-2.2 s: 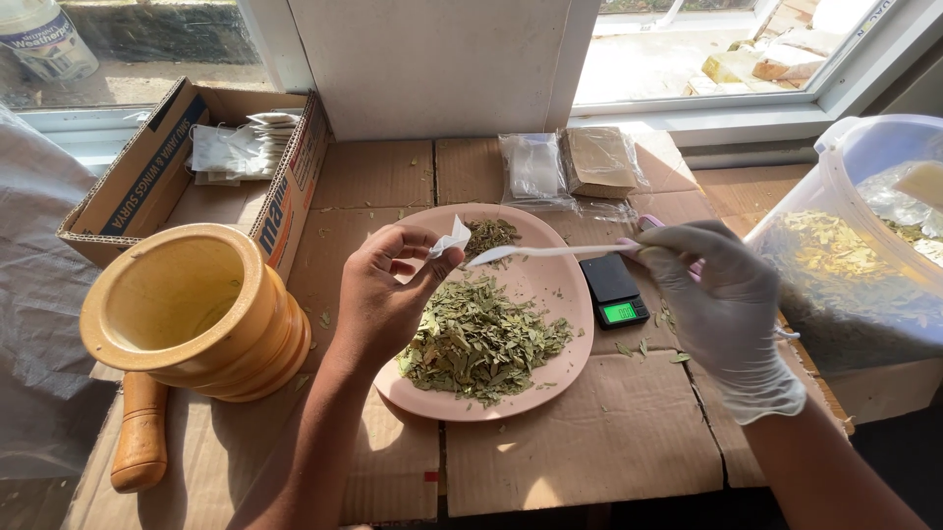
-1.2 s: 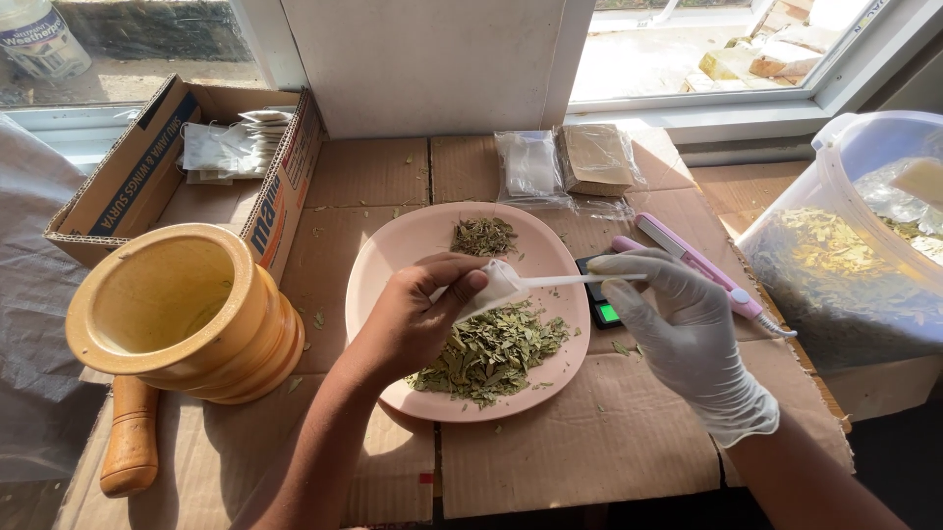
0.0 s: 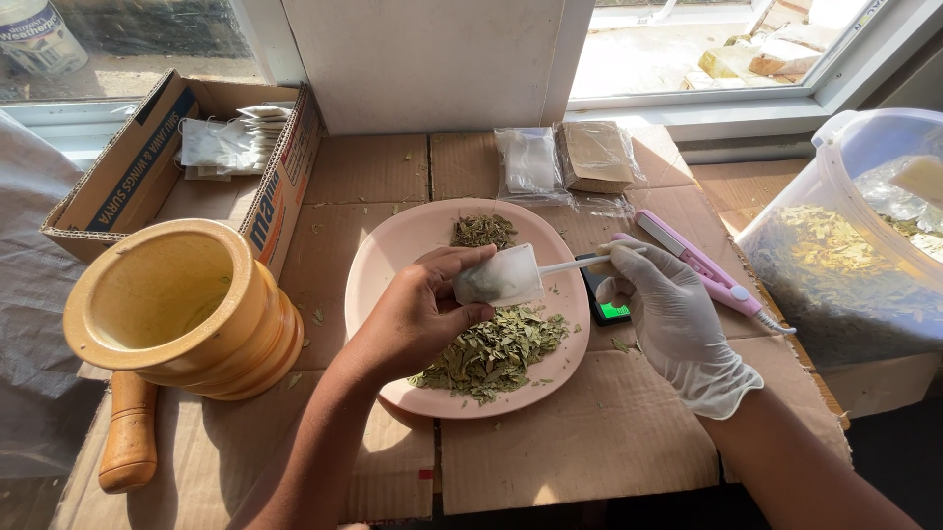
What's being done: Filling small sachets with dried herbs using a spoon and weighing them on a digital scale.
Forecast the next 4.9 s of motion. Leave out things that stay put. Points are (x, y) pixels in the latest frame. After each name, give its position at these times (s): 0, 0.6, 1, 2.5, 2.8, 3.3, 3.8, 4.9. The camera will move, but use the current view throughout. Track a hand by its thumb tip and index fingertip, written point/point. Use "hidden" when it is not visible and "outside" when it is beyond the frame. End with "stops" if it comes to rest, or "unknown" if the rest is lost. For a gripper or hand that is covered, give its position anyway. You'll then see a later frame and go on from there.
white plastic spoon: (551, 268) (549, 269) (552, 267) (592, 241) (556, 263) (515, 281) (504, 319) (504, 319)
small white herb sachet: (498, 278) (496, 279) (494, 274) (461, 255) (434, 238) (429, 233) (464, 247) (624, 227)
left hand: (493, 313)/(492, 254) (491, 305)/(490, 248) (490, 302)/(490, 246) (477, 292)/(459, 230) (454, 258)/(424, 200) (450, 254)/(419, 199) (482, 270)/(455, 212) (607, 253)/(599, 224)
right hand: (618, 249)/(604, 248) (617, 251)/(605, 247) (615, 255)/(608, 247) (667, 232)/(649, 224) (624, 263)/(617, 246) (563, 291)/(557, 268) (537, 314)/(535, 273) (640, 244)/(649, 234)

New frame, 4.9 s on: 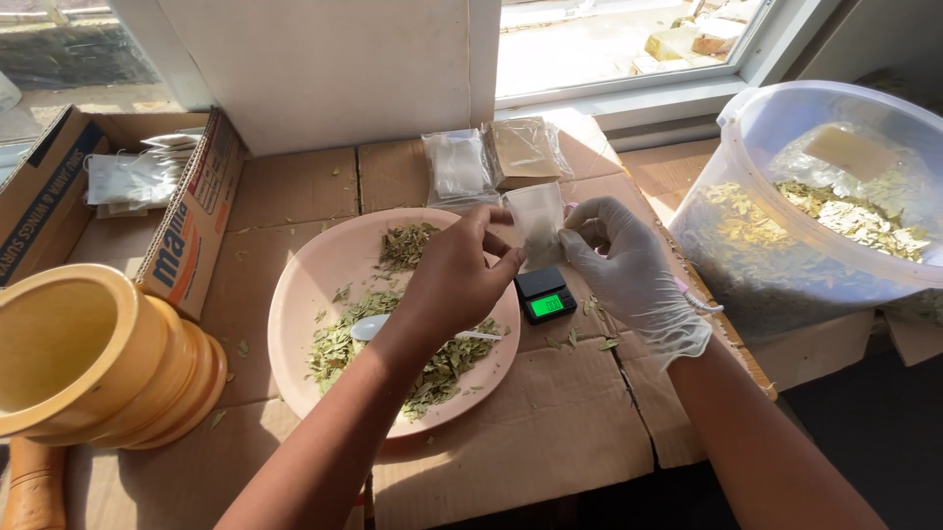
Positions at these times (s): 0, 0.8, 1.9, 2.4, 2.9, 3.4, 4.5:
small white herb sachet: (535, 224) (486, 208) (469, 206) (471, 208) (469, 208) (504, 227) (537, 247)
black digital pocket scale: (542, 289) (542, 289) (542, 289) (542, 283) (546, 249) (540, 282) (538, 290)
left hand: (517, 253)/(510, 223) (491, 236)/(502, 218) (471, 229)/(478, 204) (472, 232)/(479, 206) (472, 231)/(479, 206) (506, 248)/(512, 237) (522, 299)/(522, 282)
right hand: (555, 238)/(562, 228) (558, 249)/(535, 240) (525, 338)/(543, 251) (536, 323)/(561, 265) (559, 281)/(564, 226) (519, 309)/(554, 269) (533, 298)/(535, 260)

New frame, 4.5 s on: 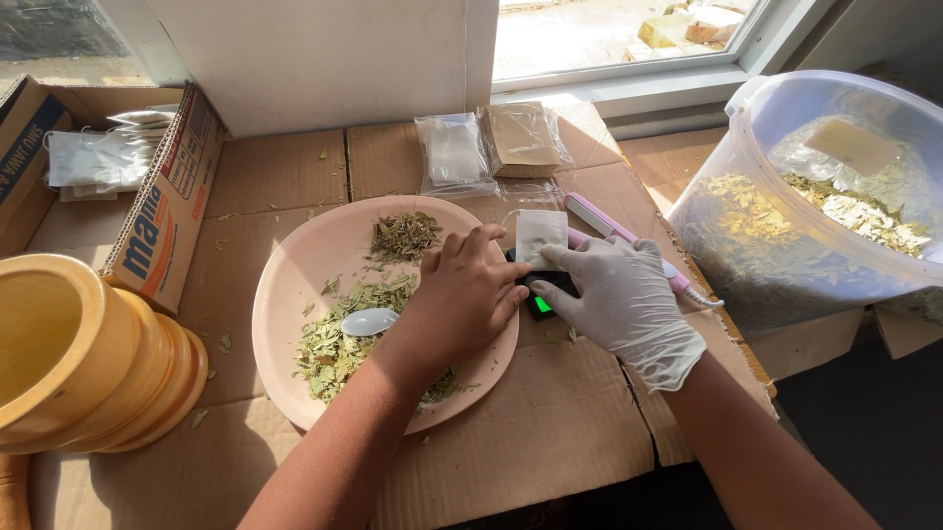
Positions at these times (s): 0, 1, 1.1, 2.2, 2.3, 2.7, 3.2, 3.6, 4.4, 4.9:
white plastic spoon: (392, 321) (392, 321) (392, 321) (392, 321) (392, 321) (392, 321) (392, 321) (392, 321) (415, 307) (407, 307)
small white herb sachet: (541, 240) (536, 250) (536, 250) (536, 250) (536, 250) (534, 247) (542, 238) (514, 222) (395, 262) (370, 258)
left hand: (524, 293)/(524, 275) (517, 287)/(528, 272) (516, 287)/(529, 269) (516, 289)/(531, 266) (517, 287)/(531, 264) (497, 261)/(502, 241) (506, 258)/(502, 233) (517, 234)/(513, 236) (397, 282)/(373, 212) (354, 247)/(355, 219)
right hand: (535, 292)/(536, 253) (578, 258)/(557, 247) (576, 252)/(563, 243) (562, 244)/(562, 239) (561, 247)/(563, 241) (553, 258)/(556, 249) (546, 260)/(542, 246) (533, 253)/(544, 222) (492, 309)/(491, 301) (502, 281)/(489, 266)

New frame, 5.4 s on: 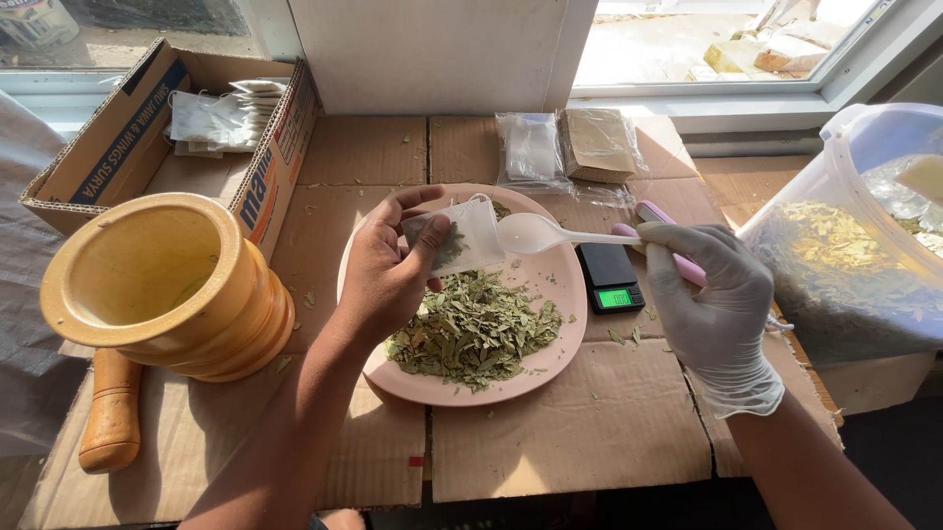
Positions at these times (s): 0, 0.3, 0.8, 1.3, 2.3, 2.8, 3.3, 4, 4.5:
white plastic spoon: (584, 237) (584, 234) (571, 246) (559, 249) (532, 265) (537, 265) (553, 272) (525, 264) (463, 316)
small white herb sachet: (457, 238) (456, 238) (468, 249) (476, 250) (472, 265) (472, 264) (469, 274) (413, 202) (428, 201)
left hand: (443, 221)/(439, 193) (446, 220)/(445, 196) (459, 231)/(457, 205) (445, 220)/(465, 201) (441, 215)/(463, 195) (442, 216)/(464, 201) (437, 217)/(461, 202) (384, 202)/(357, 174) (408, 200)/(409, 185)
right hand: (633, 243)/(634, 228) (666, 235)/(655, 230) (624, 254)/(620, 243) (614, 260)/(608, 248) (584, 269)/(576, 252) (597, 266)/(591, 249) (619, 257)/(608, 249) (594, 279)/(581, 272) (531, 315)/(522, 286)

